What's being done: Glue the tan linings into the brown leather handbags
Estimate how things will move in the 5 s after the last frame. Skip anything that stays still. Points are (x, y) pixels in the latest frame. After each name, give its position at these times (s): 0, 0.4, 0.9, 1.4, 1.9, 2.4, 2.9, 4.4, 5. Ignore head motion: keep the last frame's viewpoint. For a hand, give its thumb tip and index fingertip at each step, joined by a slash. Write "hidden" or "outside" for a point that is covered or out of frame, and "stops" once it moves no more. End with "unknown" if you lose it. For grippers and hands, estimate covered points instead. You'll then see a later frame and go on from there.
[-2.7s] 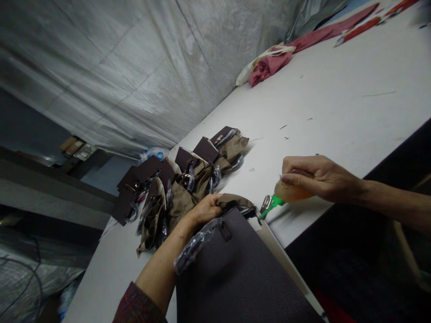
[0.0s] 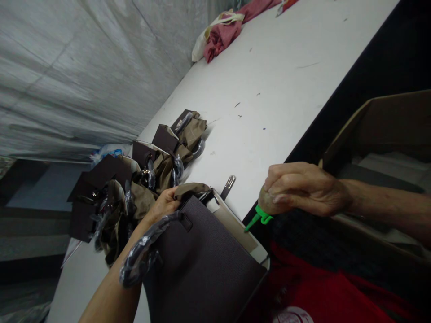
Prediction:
glue squeeze bottle with green nozzle: (271, 200) (283, 214) (315, 180) (352, 149) (272, 170) (253, 167) (250, 167) (253, 169) (256, 177)
brown leather handbag with tan lining and wrapped handles: (199, 257) (200, 255) (183, 248) (154, 235) (170, 225) (170, 227) (169, 230) (167, 244) (168, 251)
right hand: (279, 204)/(278, 209) (286, 210)/(287, 216) (322, 164)/(314, 173) (382, 116)/(361, 127) (271, 158)/(274, 164) (247, 157)/(260, 162) (242, 158)/(255, 161) (245, 158)/(256, 162) (253, 168)/(261, 171)

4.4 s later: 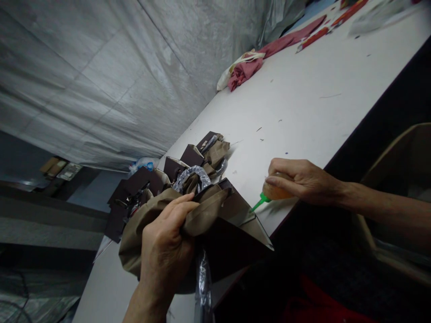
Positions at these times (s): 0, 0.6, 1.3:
brown leather handbag with tan lining and wrapped handles: (205, 240) (207, 245) (206, 254)
left hand: (189, 218)/(202, 207) (197, 235)/(202, 221) (199, 261)/(200, 240)
right hand: (269, 180)/(279, 184) (276, 189)/(284, 192) (277, 185)/(285, 189)

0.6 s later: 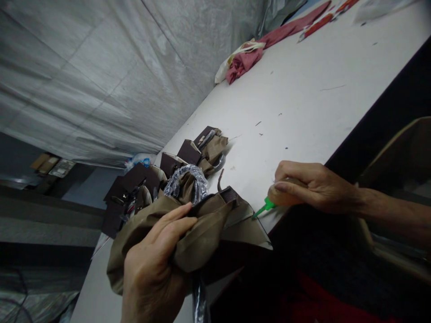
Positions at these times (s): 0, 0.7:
brown leather handbag with tan lining and wrapped handles: (205, 249) (204, 260)
left hand: (194, 238)/(199, 223) (196, 268)/(198, 244)

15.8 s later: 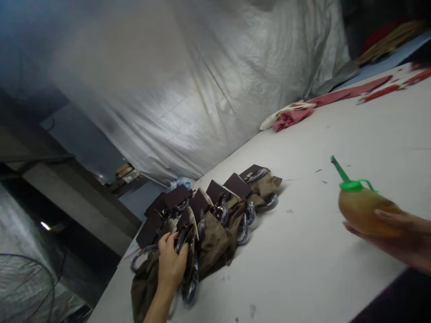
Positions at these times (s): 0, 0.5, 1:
glue squeeze bottle with green nozzle: hidden (345, 163) (334, 177)
brown leather handbag with tan lining and wrapped handles: (175, 256) (181, 238) (181, 238)
left hand: (183, 246)/(178, 237) (269, 245)/(271, 239) (262, 244)/(266, 245)

